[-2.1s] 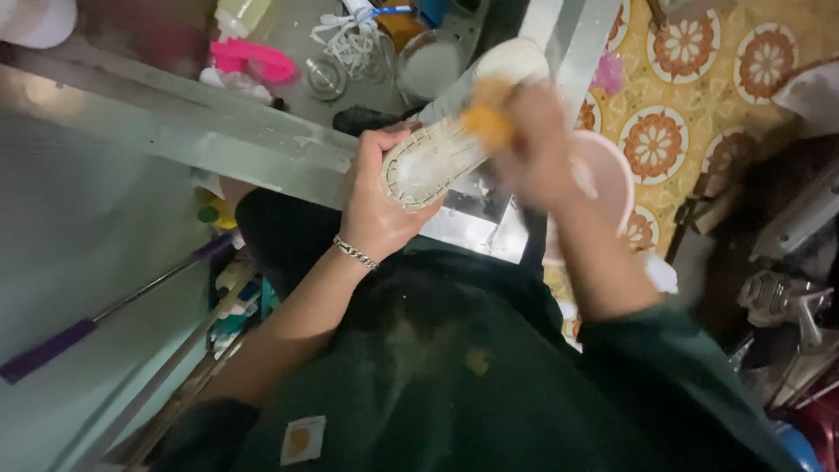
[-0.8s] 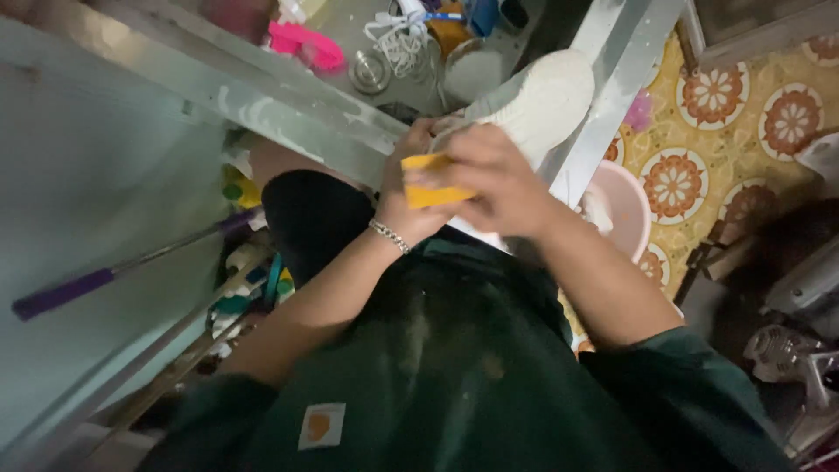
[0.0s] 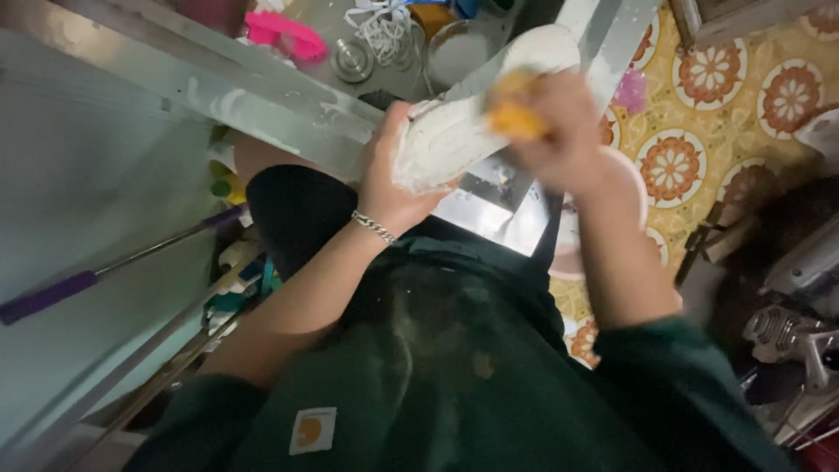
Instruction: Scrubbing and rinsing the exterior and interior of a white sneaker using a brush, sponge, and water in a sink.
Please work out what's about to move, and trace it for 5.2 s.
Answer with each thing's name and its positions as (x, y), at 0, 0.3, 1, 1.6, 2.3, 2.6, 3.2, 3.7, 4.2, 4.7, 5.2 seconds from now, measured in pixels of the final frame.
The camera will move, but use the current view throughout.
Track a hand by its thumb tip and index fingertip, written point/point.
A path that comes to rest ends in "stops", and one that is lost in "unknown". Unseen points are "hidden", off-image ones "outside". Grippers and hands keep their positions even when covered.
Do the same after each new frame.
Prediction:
white sneaker: (480, 115) (485, 113) (477, 113) (480, 117) (473, 124) (478, 111) (479, 110) (485, 98) (485, 93) (491, 99) (484, 104)
yellow scrub brush: (516, 113) (562, 78) (507, 116) (502, 76) (502, 75) (470, 101) (489, 65) (454, 120) (436, 113) (468, 124) (509, 78)
right hand: (494, 140)/(501, 111) (521, 113)/(533, 84) (512, 120)/(514, 108) (511, 77)/(523, 75) (491, 108)/(482, 77) (460, 137)/(444, 112) (486, 103)/(489, 85) (485, 136)/(458, 124) (435, 142)/(435, 111) (469, 138)/(465, 115) (483, 98)/(519, 36)

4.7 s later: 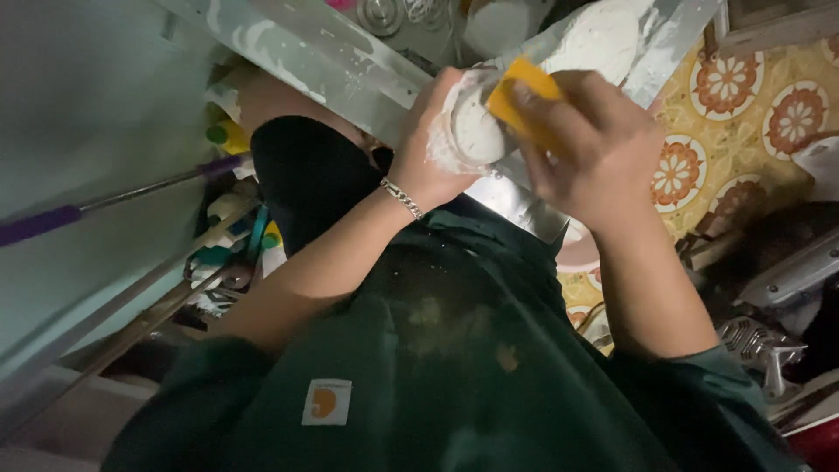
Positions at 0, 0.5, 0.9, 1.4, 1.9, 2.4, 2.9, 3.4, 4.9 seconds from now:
white sneaker: (548, 76) (538, 81) (544, 73) (546, 69) (546, 75) (541, 82) (529, 90) stops
yellow scrub brush: (526, 100) (587, 54) (529, 88) (493, 89) (542, 110) (559, 109) (552, 71) (651, 12) (639, 33)
left hand: (501, 154)/(482, 87) (502, 161)/(480, 89) (504, 161)/(479, 88) (506, 153)/(476, 76) (500, 152)/(478, 93) (499, 147)/(481, 85) (490, 160)/(469, 84) (486, 169)/(468, 89) (488, 157)/(470, 77)
right hand: (523, 115)/(525, 89) (553, 72)/(609, 8) (507, 108)/(534, 32) (506, 91)/(493, 45) (522, 133)/(537, 102) (532, 138)/(553, 113) (572, 72)/(581, 77) (615, 38)/(623, 42) (601, 61)/(616, 30)

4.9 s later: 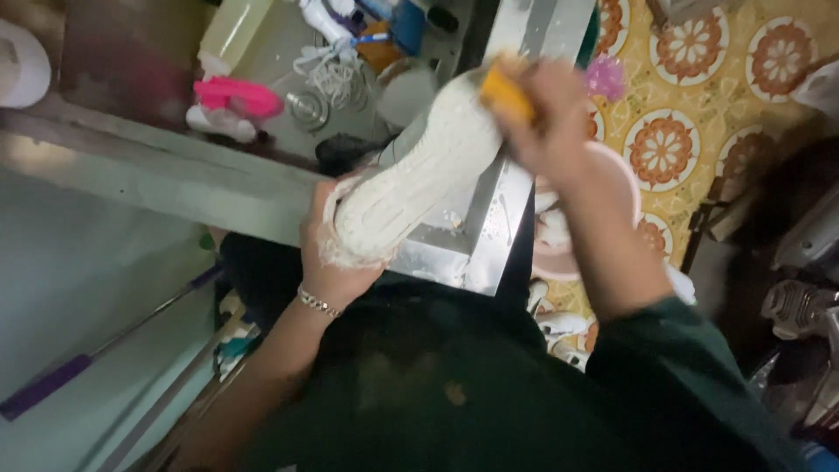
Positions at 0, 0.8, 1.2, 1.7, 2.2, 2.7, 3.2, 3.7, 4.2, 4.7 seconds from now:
yellow scrub brush: (506, 92) (530, 106) (571, 103) (536, 126) (526, 97) (557, 104) (532, 111) (569, 59) (536, 112) (522, 69)
right hand: (479, 125)/(486, 93) (496, 142)/(510, 128) (553, 118)/(566, 83) (527, 142)/(534, 124) (529, 142)/(516, 108) (562, 112)/(541, 95) (526, 141)/(524, 119) (559, 61)/(574, 46) (540, 134)/(526, 111) (530, 80)/(507, 78)

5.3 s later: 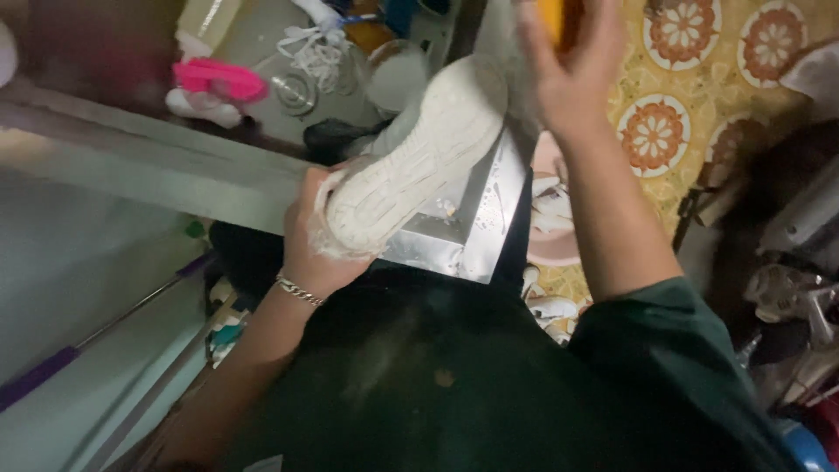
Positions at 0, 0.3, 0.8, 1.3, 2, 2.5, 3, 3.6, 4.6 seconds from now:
white sneaker: (417, 153) (415, 156) (418, 151) (417, 155) (418, 152) (423, 147) (391, 150) (249, 131) (330, 113)
yellow scrub brush: (553, 18) (463, 80) (498, 40) (448, 171) (498, 122) (379, 226) (473, 56) hidden (384, 140)
left hand: (392, 238)/(346, 178) (394, 238)/(350, 178) (396, 238)/(350, 180) (387, 221)/(352, 181) (390, 222)/(351, 181) (397, 229)/(351, 186) (370, 223)/(328, 167) (308, 225)/(268, 187) (393, 212)/(363, 153)
right hand: (520, 23)/outside (455, 95)/(459, 64) (472, 72)/(479, 70) (439, 192)/(433, 161) (466, 165)/(479, 144) (422, 220)/(397, 190) (461, 83)/(469, 60) (396, 96)/(389, 65) (380, 108)/(402, 137)

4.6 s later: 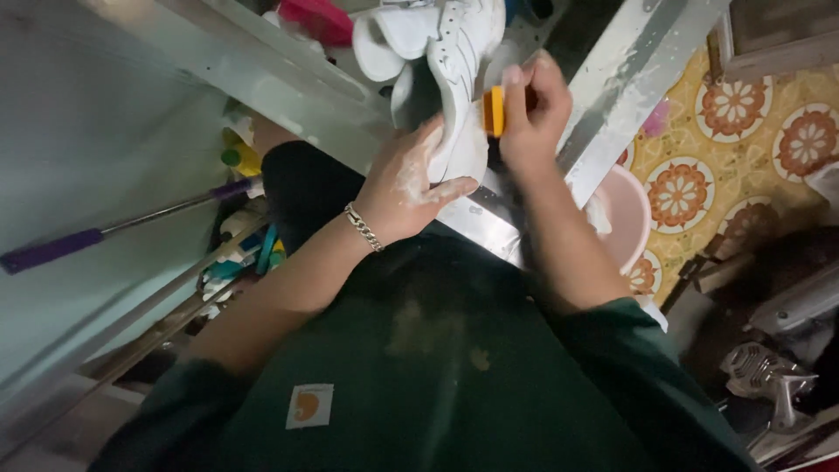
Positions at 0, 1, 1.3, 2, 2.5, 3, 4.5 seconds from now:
white sneaker: (446, 72) (421, 77) (420, 76) (417, 99) (426, 103) (441, 104) (382, 145)
yellow scrub brush: (496, 110) (439, 207) (444, 208) (506, 150) (526, 147) (504, 172) (435, 92)
left hand: (470, 183)/(462, 119) (454, 190)/(430, 132) (464, 201)/(422, 122) (462, 200)/(425, 134) (486, 194)/(442, 110) (441, 139)/(452, 118) (342, 182)/(356, 139)
right hand: (506, 79)/(510, 113) (469, 141)/(462, 166) (461, 148)/(459, 165) (519, 119)/(523, 155) (551, 119)/(544, 156) (548, 112)/(531, 151) (447, 51)/(453, 86)

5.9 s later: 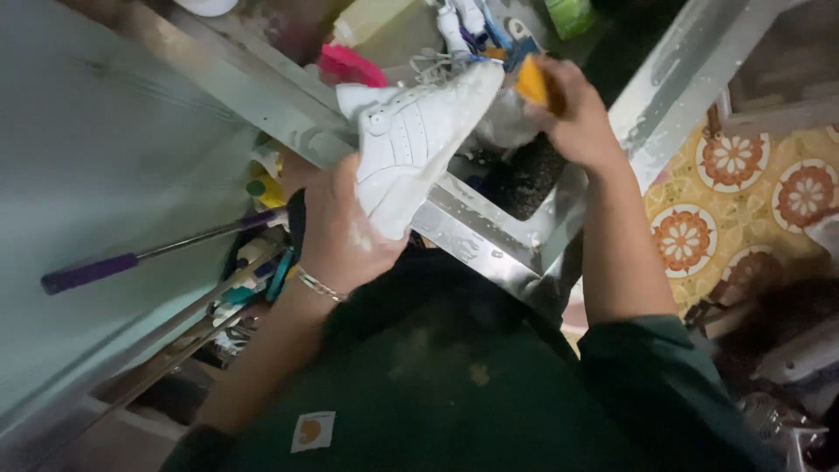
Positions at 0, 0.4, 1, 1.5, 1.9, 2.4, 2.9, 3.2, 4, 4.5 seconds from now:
white sneaker: (417, 142) (469, 203) (475, 202) (476, 206) (479, 204) (475, 204) (457, 204) (451, 204) (479, 185) (494, 186)
yellow scrub brush: (532, 83) (554, 174) (555, 178) (542, 189) (542, 186) (571, 172) (524, 218) (529, 205) (580, 183) (625, 224)
left hand: (417, 239)/(365, 162) (432, 275)/(427, 189) (438, 278)/(431, 191) (450, 285)/(439, 201) (455, 289)/(447, 200) (438, 274)/(430, 203) (425, 274)/(412, 198) (415, 276)/(402, 197) (429, 231)/(459, 122) (554, 229)/(578, 200)
right hand: (534, 111)/(535, 63) (566, 139)/(563, 153) (564, 146)/(560, 170) (553, 157)/(552, 182) (556, 158)/(553, 176) (577, 143)/(585, 175) (553, 161)/(549, 186) (546, 166)/(536, 186) (602, 164)/(593, 175) (667, 195)/(657, 214)

